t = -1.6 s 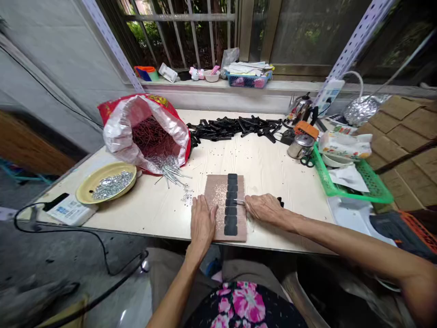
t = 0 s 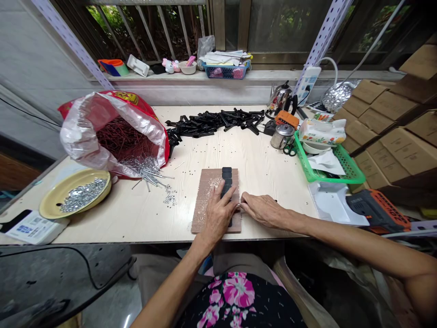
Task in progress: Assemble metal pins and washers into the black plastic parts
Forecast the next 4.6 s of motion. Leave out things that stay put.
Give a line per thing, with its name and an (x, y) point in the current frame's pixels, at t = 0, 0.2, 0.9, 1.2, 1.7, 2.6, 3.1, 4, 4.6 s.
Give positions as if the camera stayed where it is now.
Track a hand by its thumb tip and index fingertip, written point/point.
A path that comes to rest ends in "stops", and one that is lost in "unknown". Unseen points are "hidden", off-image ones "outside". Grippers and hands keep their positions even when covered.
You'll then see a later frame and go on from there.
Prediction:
black-handled metal tool: (257, 204) (256, 208) (255, 201) (252, 194) (253, 185) (251, 210) (251, 214) (248, 169) (248, 172)
left hand: (239, 207)/(240, 205) (235, 209)/(237, 208) (214, 209)/(207, 194) (215, 209)/(207, 193) (215, 209)/(206, 193) (214, 209)/(207, 195) (214, 209)/(207, 196) (210, 209)/(206, 193) (209, 211)/(205, 193)
right hand: (243, 205)/(246, 204) (244, 209)/(246, 206) (245, 203)/(250, 204) (241, 203)/(247, 206) (242, 199)/(250, 201) (240, 210)/(246, 209) (240, 217)/(245, 216) (238, 174)/(244, 177) (236, 176)/(243, 180)

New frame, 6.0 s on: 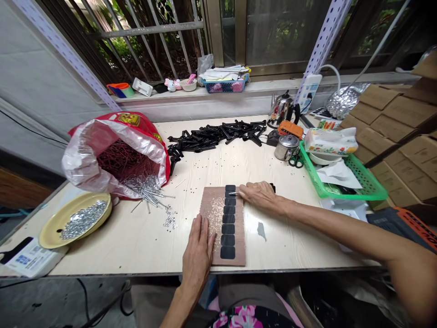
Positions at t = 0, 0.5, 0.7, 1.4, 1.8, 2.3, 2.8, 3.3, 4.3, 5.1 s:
black-handled metal tool: (252, 191) (252, 190) (250, 218) (252, 212) (254, 194) (252, 217) (253, 221) (351, 296) (261, 287) (263, 285)
left hand: (213, 236)/(209, 217) (212, 235)/(208, 217) (213, 236)/(209, 217) (214, 235)/(209, 217) (214, 235)/(210, 217) (215, 235)/(211, 217) (215, 236)/(210, 219) (216, 234)/(211, 217) (229, 265)/(240, 256) (227, 251)/(234, 241)
right hand: (239, 194)/(246, 195) (240, 194)/(246, 195) (237, 217)/(245, 217) (237, 218)/(245, 217) (242, 203)/(249, 207) (241, 223)/(246, 224) (242, 219)/(247, 223) (325, 267)/(329, 289) (242, 270)/(249, 285) (247, 274)/(244, 276)

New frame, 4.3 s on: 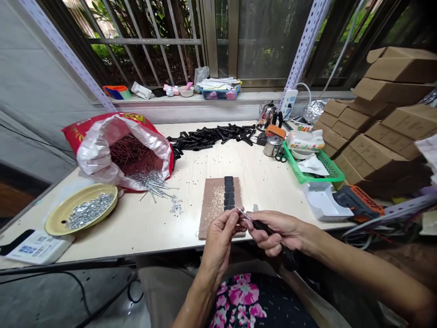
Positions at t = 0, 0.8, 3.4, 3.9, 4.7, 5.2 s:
right hand: (246, 220)/(252, 227) (252, 217)/(248, 225) (218, 125)/(221, 124) (230, 122)/(231, 120) (215, 149)/(209, 149) (206, 168)/(201, 153)

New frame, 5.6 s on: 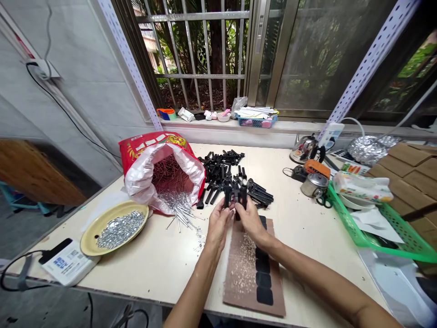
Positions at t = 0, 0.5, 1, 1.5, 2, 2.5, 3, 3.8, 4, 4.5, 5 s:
bunch of black plastic parts: (234, 197) (219, 216) (216, 219) (211, 216) (185, 235) (165, 257) (162, 247) (155, 249) (159, 245) (171, 240) (156, 250)
left hand: (233, 207)/(228, 197) (231, 209)/(228, 206) (228, 210)/(229, 206) (225, 217)/(221, 213) (202, 227)/(201, 224) (183, 251)/(182, 245) (177, 244)/(177, 237) (172, 245)/(172, 239) (173, 243)/(174, 238) (182, 245)/(180, 237) (173, 247)/(175, 241)
right hand: (237, 201)/(236, 193) (237, 215)/(231, 203) (248, 193)/(251, 183) (238, 200)/(239, 196) (237, 196)/(237, 193) (201, 221)/(201, 225) (203, 201)/(204, 201) (192, 213)/(197, 217) (192, 218)/(193, 220) (180, 209)/(179, 207) (179, 210)/(181, 213)

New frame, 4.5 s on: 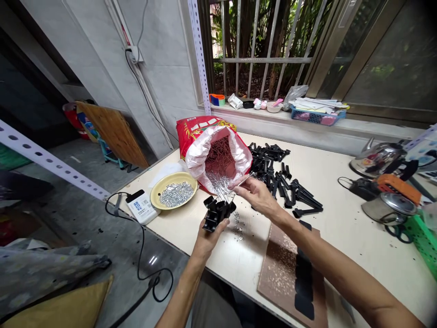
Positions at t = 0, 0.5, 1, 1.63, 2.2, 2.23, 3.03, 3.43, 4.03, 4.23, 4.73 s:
bunch of black plastic parts: (218, 212) (206, 217) (212, 213) (227, 213) (221, 211) (223, 211) (227, 214) (219, 210) (213, 212) (217, 208) (238, 204)
long metal pin: hidden hidden hidden hidden hidden hidden hidden hidden (234, 163) (228, 167) (243, 193)
left hand: (228, 220)/(225, 213) (221, 219)/(221, 214) (222, 220)/(218, 212) (227, 224)/(228, 214) (229, 220)/(224, 209) (230, 220)/(225, 209) (240, 222)/(236, 217) (229, 220)/(225, 218) (224, 220)/(221, 220) (226, 218)/(222, 217) (247, 214)/(244, 211)
right hand: (237, 187)/(234, 185) (230, 188)/(229, 191) (246, 191)/(242, 189) (234, 198)/(231, 194) (228, 186)/(230, 188) (228, 186)/(230, 188) (228, 195)/(223, 189) (228, 180)/(228, 183) (230, 173)/(230, 172) (239, 173)/(238, 173) (241, 201)/(240, 199)

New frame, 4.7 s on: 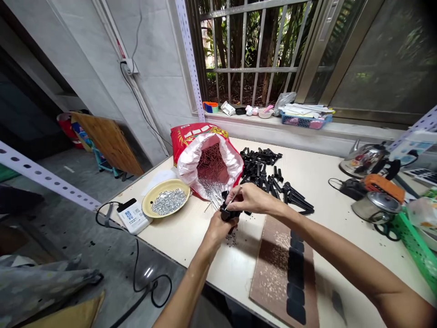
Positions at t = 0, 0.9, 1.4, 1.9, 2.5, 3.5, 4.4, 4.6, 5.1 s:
bunch of black plastic parts: (229, 210) (242, 203) (238, 193) (235, 196) (247, 181) (240, 179) (293, 201) (296, 201) (304, 214)
left hand: (238, 220)/(235, 217) (252, 205)/(252, 202) (240, 187)/(239, 190) (241, 188)/(243, 185) (249, 198)/(244, 176) (251, 183)/(248, 181) (286, 207)/(293, 193) (288, 209)/(296, 187) (299, 207)/(319, 194)
right hand: (230, 207)/(229, 205) (253, 203)/(249, 208) (242, 203)/(238, 195) (234, 198)/(230, 189) (249, 184)/(244, 173) (262, 190)/(264, 174) (358, 203)/(340, 200) (363, 208)/(347, 206) (300, 204)/(296, 211)

